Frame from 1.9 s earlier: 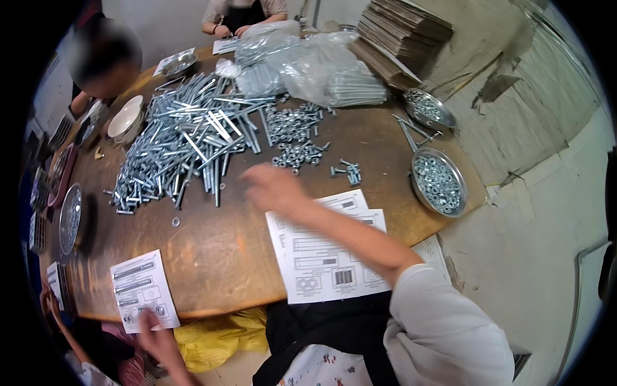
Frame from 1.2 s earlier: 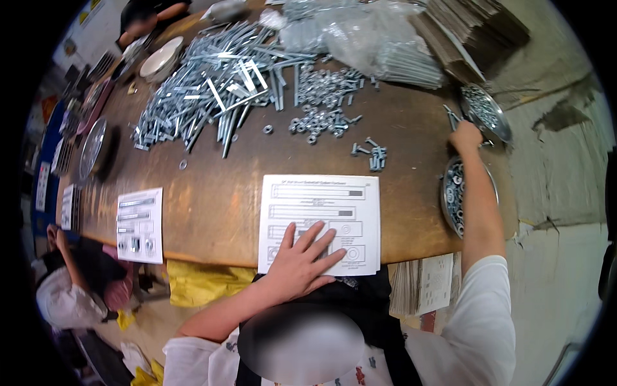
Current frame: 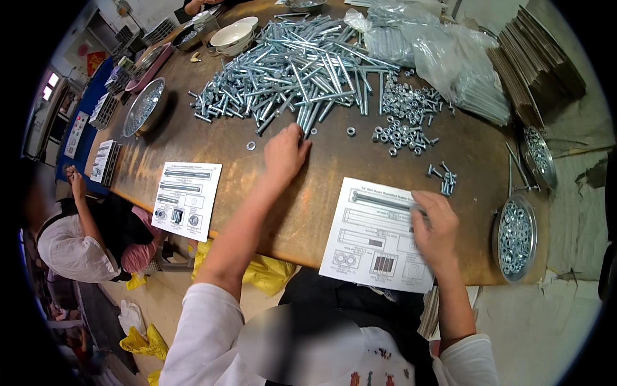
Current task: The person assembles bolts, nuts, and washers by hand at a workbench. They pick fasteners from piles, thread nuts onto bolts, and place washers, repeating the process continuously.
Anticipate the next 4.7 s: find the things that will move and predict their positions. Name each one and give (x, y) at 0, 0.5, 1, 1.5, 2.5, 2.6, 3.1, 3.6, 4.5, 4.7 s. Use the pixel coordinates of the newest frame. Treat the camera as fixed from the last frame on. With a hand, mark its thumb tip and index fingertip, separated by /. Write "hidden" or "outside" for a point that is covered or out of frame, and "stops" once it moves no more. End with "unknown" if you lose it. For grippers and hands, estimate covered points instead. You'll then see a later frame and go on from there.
medium steel bolt: (305, 124) (401, 207) (371, 218) (386, 225) stops
short steel bolt: hidden hidden hidden hidden hidden (383, 242) (358, 238) (363, 238) stops
steel hex nut: (351, 131) (351, 131) (351, 131) (351, 131) (351, 131) (351, 131) (351, 131) (349, 131) (342, 257) (345, 257)
steel hex nut: hidden hidden hidden hidden hidden hidden hidden (390, 148) (354, 259) (355, 258)
left hand: (311, 143)/(302, 133) (380, 261)/(383, 247) (344, 220)/(349, 206) (343, 221)/(346, 208) (359, 239)/(368, 228) (372, 251)/(381, 239) (339, 242)/(340, 232) (351, 134)/(351, 125) (337, 262)/(343, 250) (339, 265)/(344, 249)
right hand: (418, 209)/(417, 198) (389, 229)/(388, 209) (393, 228)/(391, 219) (425, 238)/(429, 226) (424, 235)/(420, 225) (397, 247)/(394, 235) (376, 248)/(376, 240) (391, 153)/(395, 146) (355, 267)/(357, 257) (358, 266)/(357, 254)

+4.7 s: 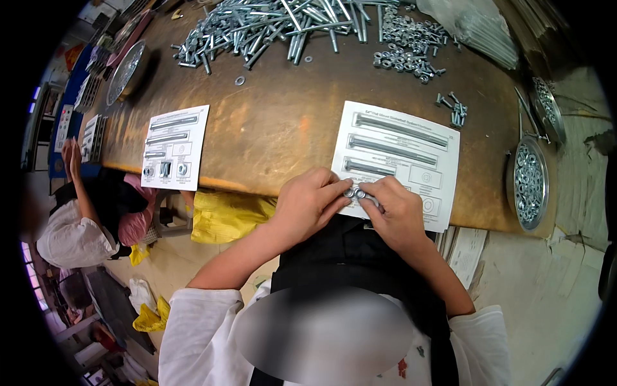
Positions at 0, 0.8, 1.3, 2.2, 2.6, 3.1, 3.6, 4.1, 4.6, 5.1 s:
bunch of small screws: (453, 109) (454, 110) (414, 196) (399, 197) stops
stack of steel washers: hidden hidden hidden hidden hidden hidden (524, 205) (516, 200) (451, 188) (451, 203)
left hand: (344, 202)/(349, 182) (425, 107)/(429, 104) (394, 211)/(400, 199) (385, 209)/(386, 202) (391, 209)/(398, 182) (388, 208)/(395, 187) (387, 203)/(399, 180) (435, 210)/(445, 195) (455, 175)/(463, 178) (458, 188)/(461, 184)
right hand: (365, 202)/(364, 187) (462, 121)/(465, 120) (422, 195)/(416, 184) (406, 197)/(398, 188) (411, 197)/(410, 190) (410, 196)/(407, 189) (526, 207)/(527, 207) (518, 203)/(521, 206) (460, 203)/(475, 184) (457, 212)/(468, 171)

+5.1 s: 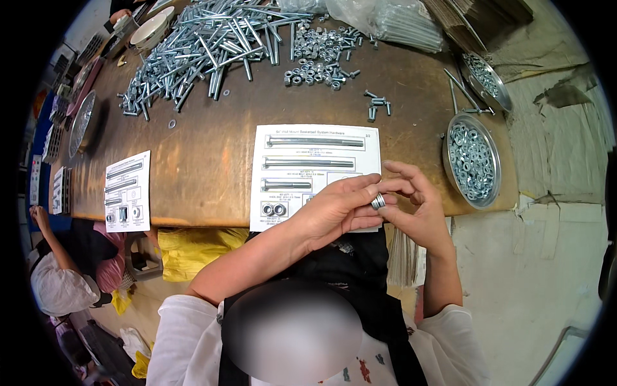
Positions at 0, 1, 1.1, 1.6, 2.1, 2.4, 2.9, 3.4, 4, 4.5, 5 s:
printed hardware card: (315, 178) (315, 178) (315, 178) (315, 178) (319, 182) (251, 179) (152, 188) (145, 185) stops
long steel bolt: (315, 142) (315, 142) (315, 142) (314, 143) (323, 148) (249, 144) (149, 160) (141, 158) stops
medium steel bolt: (309, 163) (309, 163) (309, 163) (308, 165) (314, 171) (241, 168) (141, 177) (136, 173) stops
short steel bolt: (286, 184) (286, 184) (286, 184) (286, 185) (289, 188) (220, 188) (133, 193) hidden hidden (126, 191) (126, 191)
steel hex nut: (268, 209) (268, 209) (268, 209) (268, 211) (269, 212) (205, 213) (126, 212) hidden hidden (119, 209) (119, 209)
steel hex nut: (280, 209) (280, 209) (280, 209) (280, 212) (281, 214) (216, 214) (130, 212) hidden hidden (124, 209) (124, 209)
bunch of small screws: (316, 206) (316, 206) (316, 206) (317, 208) (318, 214) (248, 211) (145, 208) (137, 205) stops
stack of steel washers: (378, 201) (367, 230) (365, 226) (356, 210) (357, 222) (291, 213) (167, 209) (155, 206) stops
medium steel bolt: hidden hidden hidden hidden hidden hidden hidden hidden (291, 165) (311, 160) (311, 160)
short steel bolt: hidden hidden hidden hidden hidden hidden hidden hidden (151, 107) (293, 184) (271, 188)
left hand: (374, 185)/(385, 180) (360, 212)/(380, 210) (370, 208)/(388, 210) (245, 216)/(248, 215) (253, 225)/(255, 227) (197, 224)/(200, 226) (125, 223)/(127, 225) (128, 165)/(130, 164) (158, 113)/(155, 110) (283, 192)/(291, 179) (266, 197)/(262, 183)
right hand: (381, 209)/(384, 165) (369, 231)/(375, 213) (412, 207)/(421, 194) (386, 138)/(380, 135) (390, 149)/(387, 146) (321, 130)/(317, 129) (186, 141)/(185, 140) (213, 75)/(202, 71) (299, 170)/(288, 152) (315, 191)/(307, 170) (293, 189)/(292, 180)

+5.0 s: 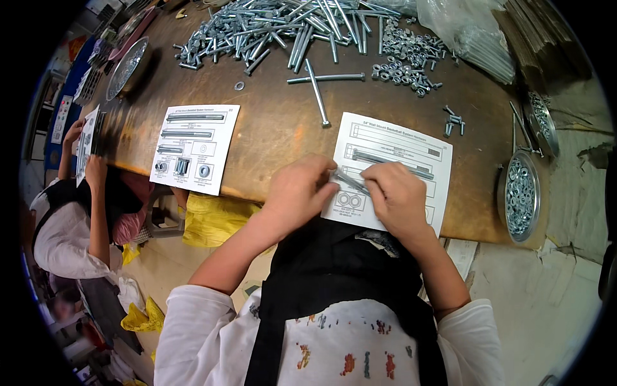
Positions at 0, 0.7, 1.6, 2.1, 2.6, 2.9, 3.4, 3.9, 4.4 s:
short steel bolt: (351, 181) (362, 177) (367, 178) stops
long steel bolt: (514, 135) (514, 135) (518, 122) (475, 97) (406, 135) (399, 141) stops
steel hex nut: hidden hidden hidden hidden hidden hidden hidden (406, 79) (342, 202)
steel hex nut: hidden hidden hidden hidden hidden hidden hidden (421, 89) (355, 203)
left hand: (336, 188)/(335, 172) (343, 183)/(342, 167) (325, 142)/(326, 138) (316, 122)/(320, 122) (352, 137)/(353, 129) (350, 139)/(351, 131) (369, 109)/(367, 101) (402, 86)/(401, 80) (333, 212)/(339, 205)
right hand: (368, 187)/(369, 177) (386, 187)/(384, 179) (508, 134)/(511, 130) (470, 96)/(468, 89) (418, 144)/(419, 134) (439, 163)/(442, 153) (455, 130)/(452, 122) (416, 98)/(422, 96) (356, 211)/(363, 200)

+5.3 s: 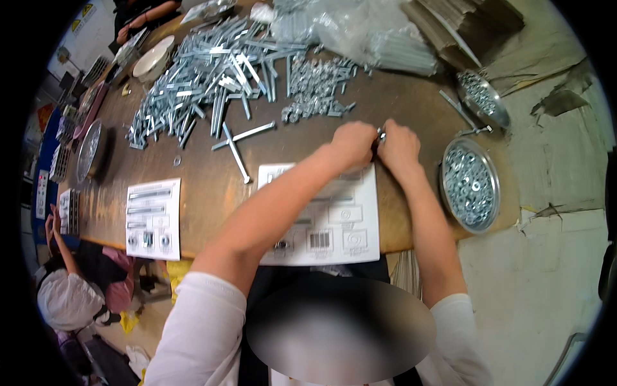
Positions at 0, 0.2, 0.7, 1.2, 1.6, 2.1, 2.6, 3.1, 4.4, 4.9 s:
bunch of small screws: (380, 136) (368, 159) (325, 238) stops
stack of steel washers: hidden hidden hidden hidden hidden hidden (463, 185) (466, 183) (360, 229) (368, 234)
left hand: (367, 151)/(369, 145) (353, 168)/(352, 163) (349, 185)/(348, 175) (355, 158)/(351, 153) (310, 248)/(307, 240) (322, 250)/(321, 230) (302, 248)/(300, 225) (352, 236)/(355, 224) (352, 211)/(373, 209) (362, 218)/(383, 220)
right hand: (387, 139)/(389, 133) (383, 156)/(385, 151) (378, 167)/(381, 162) (373, 158)/(375, 155) (325, 232)/(325, 227) (336, 233)/(333, 228) (459, 189)/(459, 183) (463, 182)/(462, 180) (370, 234)/(366, 201) (373, 242)/(374, 197)

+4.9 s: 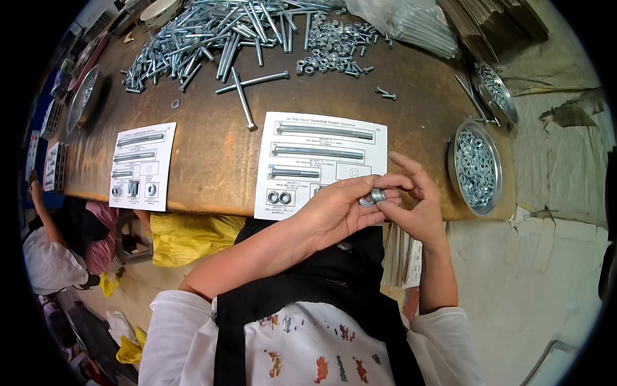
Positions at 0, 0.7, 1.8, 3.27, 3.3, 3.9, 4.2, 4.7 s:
printed hardware card: (322, 167) (322, 167) (322, 167) (320, 168) (320, 168) (321, 177) (276, 171) (239, 165)
medium steel bolt: (317, 152) (317, 152) (317, 152) (318, 153) (317, 153) (323, 164) (261, 160) (221, 152)
short steel bolt: (294, 173) (294, 173) (294, 173) (293, 173) (293, 174) (290, 180) (235, 182) (198, 175)
long steel bolt: (325, 131) (325, 131) (325, 131) (324, 131) (324, 131) (328, 143) (270, 139) (229, 131)
steel hex nut: (273, 197) (273, 197) (273, 197) (271, 197) (272, 198) (270, 203) (226, 204) (193, 196)
steel hex nut: (285, 198) (285, 198) (285, 198) (283, 199) (284, 199) (281, 204) (237, 204) (202, 195)
bunch of small screws: (324, 196) (324, 196) (324, 196) (322, 196) (323, 197) (316, 210) (269, 205) (229, 192)
stack of steel washers: (375, 196) (380, 208) (361, 201) (358, 201) (359, 202) (354, 218) (310, 207) (270, 190)
left hand: (373, 176)/(392, 183) (370, 194)/(383, 208) (364, 219)/(381, 231) (249, 198)/(249, 191) (249, 203)/(249, 195) (248, 215)/(249, 214) (211, 217)/(214, 216) (185, 214)/(190, 211)
right hand: (380, 205)/(386, 157) (377, 214)/(397, 162) (375, 218)/(384, 188) (387, 130)/(384, 125) (388, 129)/(384, 126) (388, 148)/(387, 143) (341, 133)/(338, 128) (292, 116)/(289, 113)

